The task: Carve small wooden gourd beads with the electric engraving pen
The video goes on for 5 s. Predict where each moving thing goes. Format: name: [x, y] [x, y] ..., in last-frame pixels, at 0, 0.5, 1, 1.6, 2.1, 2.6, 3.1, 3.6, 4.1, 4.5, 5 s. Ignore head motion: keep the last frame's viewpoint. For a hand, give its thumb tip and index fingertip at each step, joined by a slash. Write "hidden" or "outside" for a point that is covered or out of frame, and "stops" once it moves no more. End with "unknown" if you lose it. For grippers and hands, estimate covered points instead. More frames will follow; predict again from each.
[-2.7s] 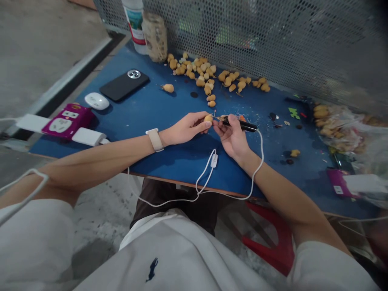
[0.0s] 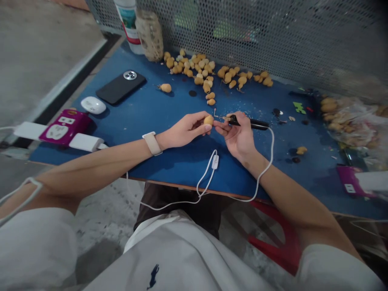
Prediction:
right hand: [237, 107]/[230, 119] [229, 117]/[229, 121] [230, 118]/[229, 121] [227, 118]/[228, 121] [226, 116]/[227, 120] [226, 117]/[227, 120] [228, 115]/[226, 118] [229, 115]/[227, 119] [229, 117]/[229, 120] [225, 119]/[226, 121] [224, 119]/[225, 122]

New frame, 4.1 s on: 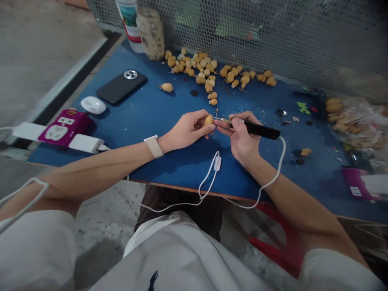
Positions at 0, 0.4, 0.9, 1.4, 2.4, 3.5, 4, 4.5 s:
left hand: [220, 127]/[208, 129] [215, 127]/[204, 132] [212, 127]/[203, 132] [211, 128]/[202, 131] [213, 128]/[202, 132] [212, 129]/[202, 132] stops
right hand: [232, 118]/[232, 121] [228, 120]/[229, 122] [227, 121]/[228, 122] stops

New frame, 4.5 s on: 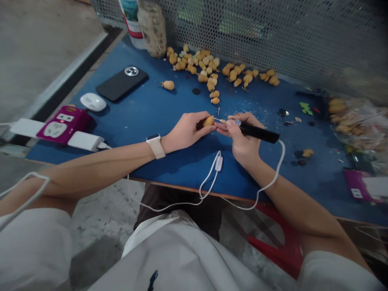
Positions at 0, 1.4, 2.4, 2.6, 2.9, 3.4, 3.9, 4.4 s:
black corded electric engraving pen: [252, 131] [253, 133] [251, 134] [249, 134] [246, 131] stops
left hand: [211, 127]/[202, 129] [215, 126]/[207, 129] [213, 124]/[204, 128] [213, 124]/[204, 127] [213, 121]/[204, 124] stops

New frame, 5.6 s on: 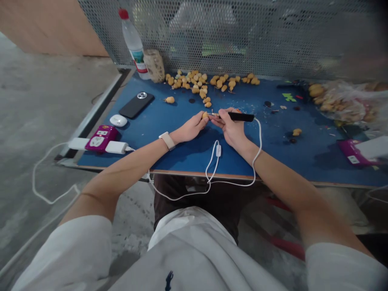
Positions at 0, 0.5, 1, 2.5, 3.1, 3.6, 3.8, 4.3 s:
right hand: [219, 109]/[222, 115] [217, 111]/[220, 115] [217, 110]/[219, 115] [219, 109]/[221, 116] [213, 114]/[218, 115] [219, 110]/[221, 114] [217, 110]/[220, 114] [216, 112]/[220, 115]

